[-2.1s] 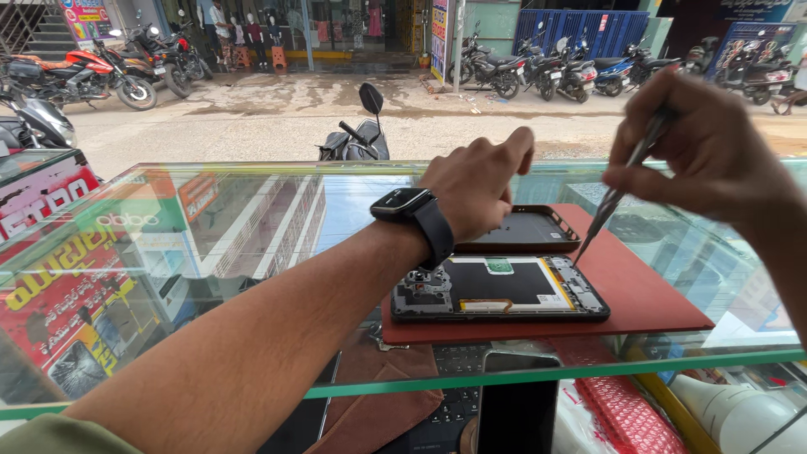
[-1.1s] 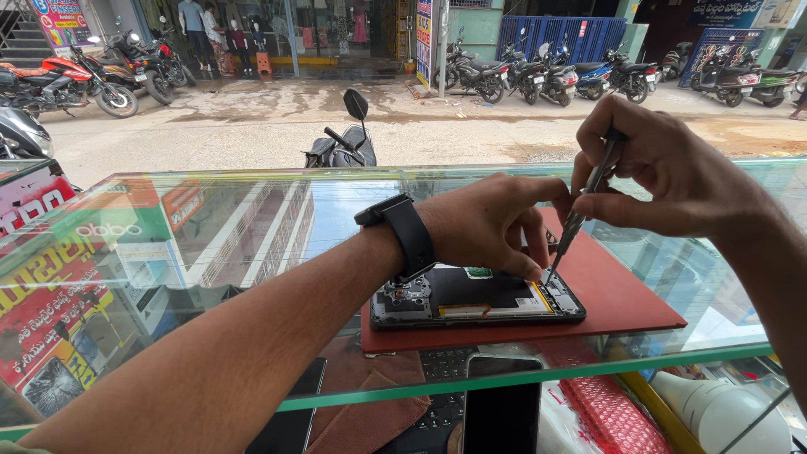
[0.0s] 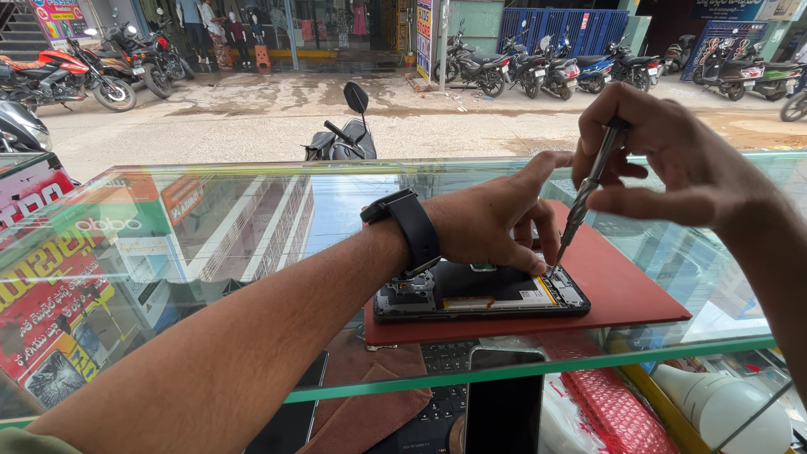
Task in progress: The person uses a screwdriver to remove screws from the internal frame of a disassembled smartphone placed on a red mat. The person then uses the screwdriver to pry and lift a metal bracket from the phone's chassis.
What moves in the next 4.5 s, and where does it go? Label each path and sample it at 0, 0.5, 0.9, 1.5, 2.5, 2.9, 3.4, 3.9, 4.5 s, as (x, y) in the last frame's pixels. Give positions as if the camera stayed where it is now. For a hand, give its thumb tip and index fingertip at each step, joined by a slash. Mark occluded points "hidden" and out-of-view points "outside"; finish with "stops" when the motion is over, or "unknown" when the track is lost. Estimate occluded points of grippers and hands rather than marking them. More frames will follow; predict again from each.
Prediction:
metal precision screwdriver: (586, 193) (588, 195) (592, 189) (592, 185) (592, 190) (593, 190) (593, 189) (600, 180) (593, 195)
left hand: (544, 268)/(569, 167) (547, 269)/(582, 161) (550, 273)/(576, 160) (554, 272)/(584, 170) (548, 272)/(581, 169) (548, 271)/(580, 167) (547, 272)/(582, 169) (545, 266)/(580, 169) (492, 229)/(530, 154)
right hand: (593, 205)/(597, 159) (589, 206)/(599, 159) (592, 201)/(602, 153) (589, 193)/(598, 147) (591, 198)/(598, 150) (589, 197)/(598, 153) (587, 195)/(598, 150) (599, 182)/(613, 135) (591, 200)/(594, 151)

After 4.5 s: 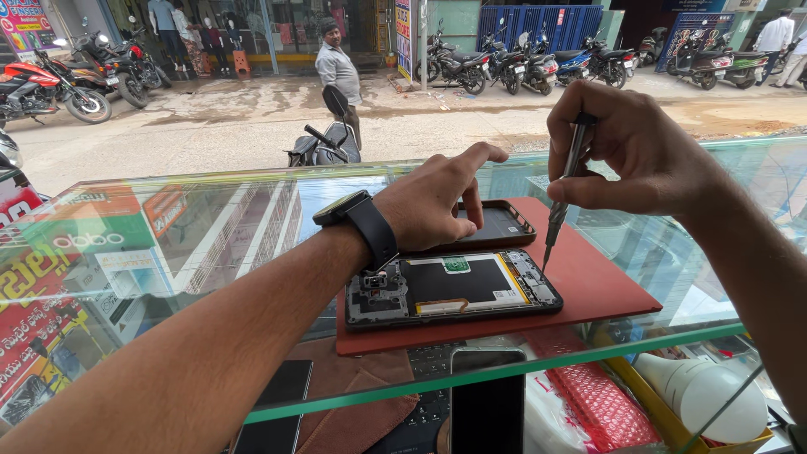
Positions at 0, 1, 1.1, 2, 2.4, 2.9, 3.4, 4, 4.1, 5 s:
metal precision screwdriver: (564, 192) (567, 193) (568, 191) (569, 190) (566, 195) (564, 192) (565, 192) (581, 172) (574, 193) (562, 214)
left hand: (470, 230)/(503, 153) (526, 264)/(554, 171) (529, 266)/(553, 173) (534, 264)/(541, 158) (533, 268)/(543, 161) (528, 265)/(542, 161) (521, 270)/(550, 161) (495, 229)/(528, 142) (472, 211)/(497, 135) (459, 217)/(478, 153)
right hand: (563, 198)/(562, 149) (559, 195)/(565, 154) (566, 199)/(570, 156) (571, 197)/(575, 153) (564, 200)/(569, 156) (559, 196)/(562, 152) (565, 204)/(563, 153) (586, 181)/(595, 124) (583, 195)/(583, 140) (572, 217)/(567, 164)

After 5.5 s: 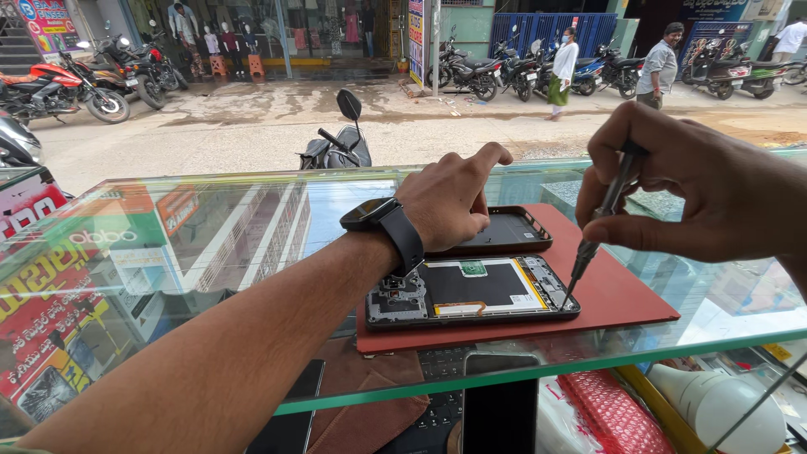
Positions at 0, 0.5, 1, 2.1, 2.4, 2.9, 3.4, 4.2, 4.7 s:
metal precision screwdriver: (598, 226) (601, 223) (607, 225) (606, 222) (607, 218) (617, 220) (619, 221) (619, 228) (621, 228)
left hand: (488, 223)/(507, 162) (541, 286)/(588, 195) (550, 300)/(598, 201) (552, 300)/(601, 200) (556, 302)/(601, 200) (503, 234)/(532, 152) (485, 231)/(514, 161) (502, 230)/(536, 172) (507, 212)/(516, 160)
right hand: (597, 231)/(610, 179) (588, 238)/(588, 184) (601, 242)/(601, 183) (589, 235)/(623, 180) (595, 224)/(621, 171) (605, 222)/(628, 176) (602, 225)/(630, 183) (604, 236)/(609, 187) (604, 244)/(611, 187)

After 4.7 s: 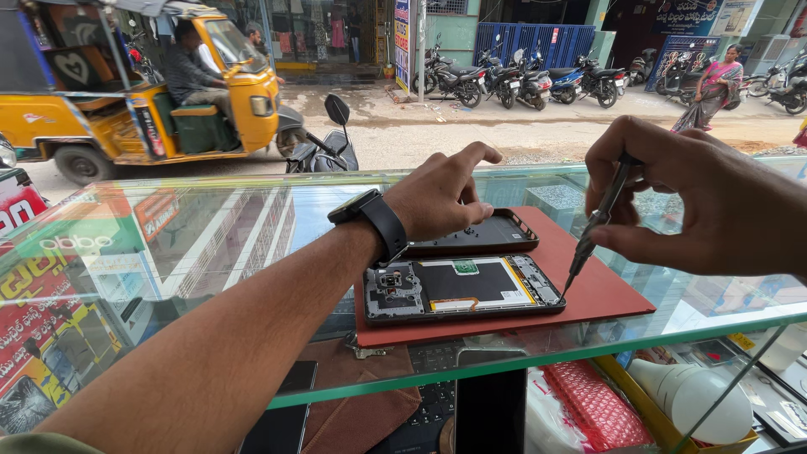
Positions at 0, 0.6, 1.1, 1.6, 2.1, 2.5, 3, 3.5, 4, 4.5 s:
metal precision screwdriver: (595, 227) (594, 220) (587, 208) (586, 217) (590, 212) (586, 216) (573, 192) (542, 158) (517, 148) (549, 185)
left hand: (490, 213)/(498, 163) (525, 254)/(553, 190) (523, 268)/(559, 183) (520, 270)/(557, 183) (521, 272)/(558, 185) (518, 272)/(556, 184) (523, 280)/(556, 185) (506, 237)/(524, 142) (473, 216)/(495, 153) (500, 230)/(505, 184)
right hand: (580, 242)/(585, 189) (569, 232)/(580, 178) (583, 212)/(595, 166) (585, 220)/(592, 174) (591, 214)/(598, 168) (586, 220)/(590, 172) (574, 199)/(584, 150) (534, 160)/(549, 119) (515, 140)/(536, 104) (520, 159)/(530, 118)

